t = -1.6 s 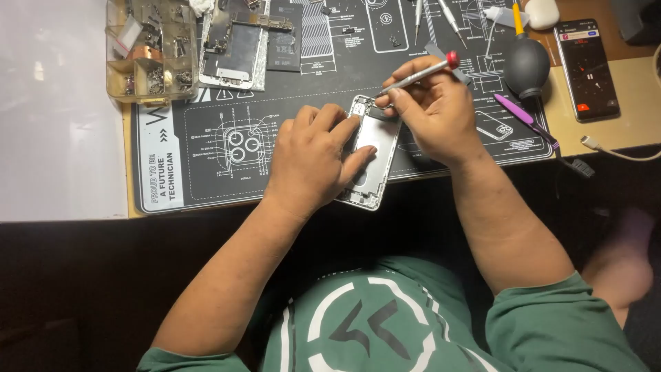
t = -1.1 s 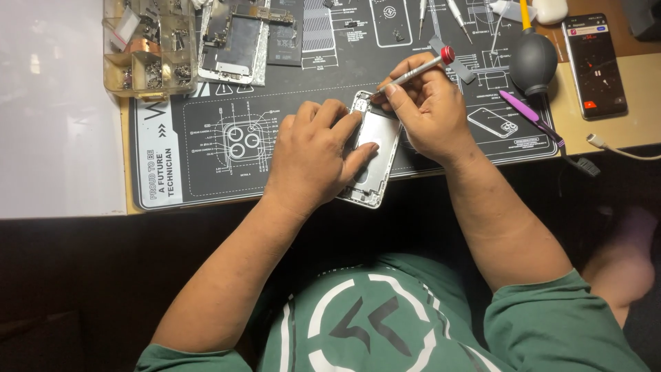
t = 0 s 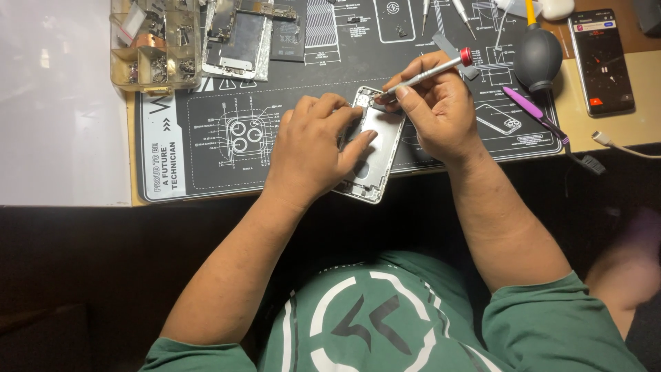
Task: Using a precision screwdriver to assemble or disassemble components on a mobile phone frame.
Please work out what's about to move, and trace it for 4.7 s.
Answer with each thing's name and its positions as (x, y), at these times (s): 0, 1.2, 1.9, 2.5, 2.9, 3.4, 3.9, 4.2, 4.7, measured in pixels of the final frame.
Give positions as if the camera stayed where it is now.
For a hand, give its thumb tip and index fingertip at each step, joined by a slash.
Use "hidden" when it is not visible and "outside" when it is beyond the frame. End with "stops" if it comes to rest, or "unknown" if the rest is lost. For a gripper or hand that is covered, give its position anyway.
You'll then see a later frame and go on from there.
left hand: (373, 136)/(360, 116) (366, 117)/(361, 114) stops

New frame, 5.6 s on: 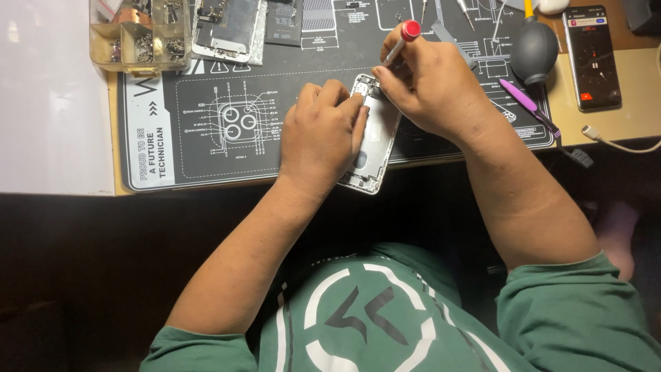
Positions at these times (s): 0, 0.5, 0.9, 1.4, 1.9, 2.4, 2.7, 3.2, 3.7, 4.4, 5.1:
silver precision screwdriver with red cap: (397, 51) (388, 45) (385, 48) (386, 52) (390, 46) (388, 48) (390, 47) (391, 48) (403, 88) (398, 104) (467, 67)
left hand: (364, 108)/(354, 113) (365, 108)/(353, 113) (366, 107)/(352, 113) (364, 107)/(351, 113) (364, 109)/(351, 113) (364, 109)/(352, 114) (365, 109)/(351, 114) (364, 110)/(351, 115) (364, 110)/(351, 114) (353, 115)/(358, 105) (347, 111)/(348, 83)
right hand: (379, 71)/(389, 63) (368, 68)/(410, 10) (380, 50)/(389, 8) (377, 50)/(391, 15) (393, 44)/(401, 10) (392, 42)/(395, 15) (389, 43)/(399, 7) (385, 50)/(401, 9) (410, 91)/(382, 75) (387, 107)/(372, 80) (454, 68)/(441, 67)

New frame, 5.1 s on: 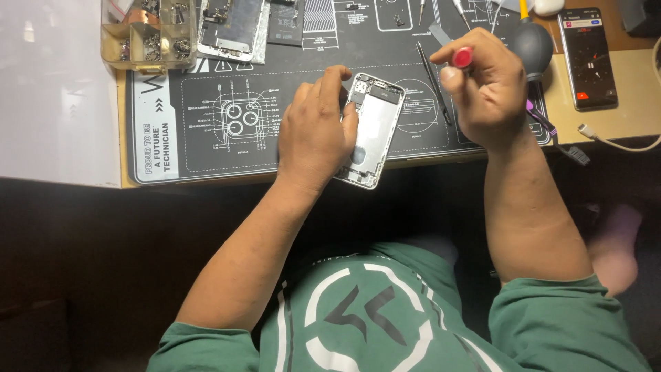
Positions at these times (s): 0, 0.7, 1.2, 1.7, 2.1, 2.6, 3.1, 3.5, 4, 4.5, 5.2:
silver precision screwdriver with red cap: (461, 64) (405, 57) (405, 59) (439, 62) (429, 64) (428, 65) (428, 64) (397, 51) (394, 45) (389, 51) (373, 58)
right hand: (448, 65)/(436, 64) (383, 70)/(384, 67) (384, 69)/(383, 68) (416, 67)/(414, 64) (406, 70)/(406, 65) (405, 71)/(405, 66) (404, 71)/(405, 69) (378, 69)/(381, 60) (396, 49)/outside (377, 45)/(385, 0) (381, 52)/(352, 33)

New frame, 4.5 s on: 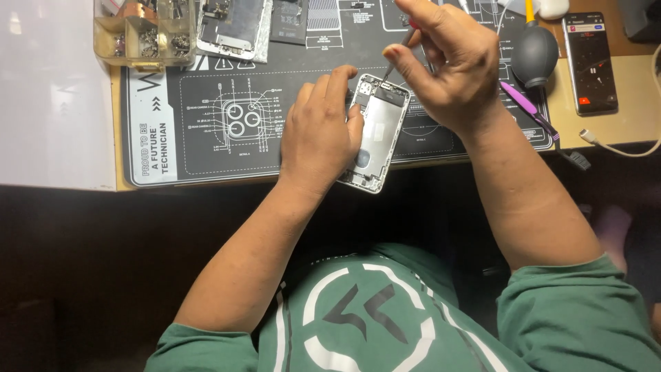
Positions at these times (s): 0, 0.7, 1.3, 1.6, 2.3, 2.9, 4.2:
silver precision screwdriver with red cap: (401, 52) (382, 59) (392, 56) (393, 49) (399, 45) (404, 44) (425, 63)
right hand: (388, 45)/outside (392, 53)/(364, 32) (398, 56)/(382, 28) (378, 51)/(381, 17) (387, 33)/(402, 10) (396, 31)/(400, 2) (424, 66)/(413, 63)

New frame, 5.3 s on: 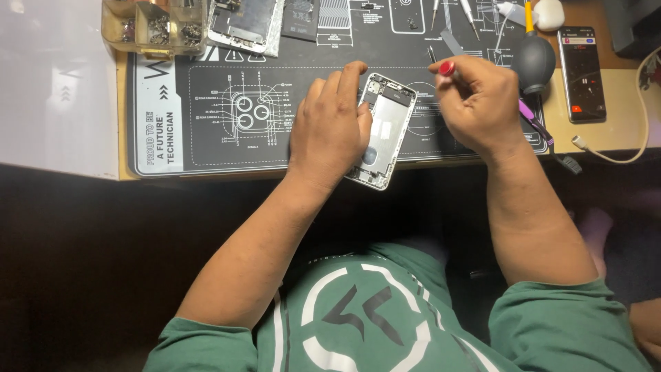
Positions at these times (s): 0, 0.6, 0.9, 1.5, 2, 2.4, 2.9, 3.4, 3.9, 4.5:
silver precision screwdriver with red cap: (452, 75) (456, 72) (464, 65) stops
black metal tweezers: (433, 58) (433, 58) (446, 63) (493, 58) (519, 69) (499, 93) (502, 86) (498, 85) stops
right hand: (444, 74)/(429, 75) (449, 76)/(464, 53) (436, 73)/(448, 79) (486, 70)/(465, 55) (433, 85)/(436, 74) (424, 100)/(425, 99) (423, 94)/(426, 92) (420, 94)/(424, 92) (422, 92)/(423, 91) (425, 95)/(421, 94)

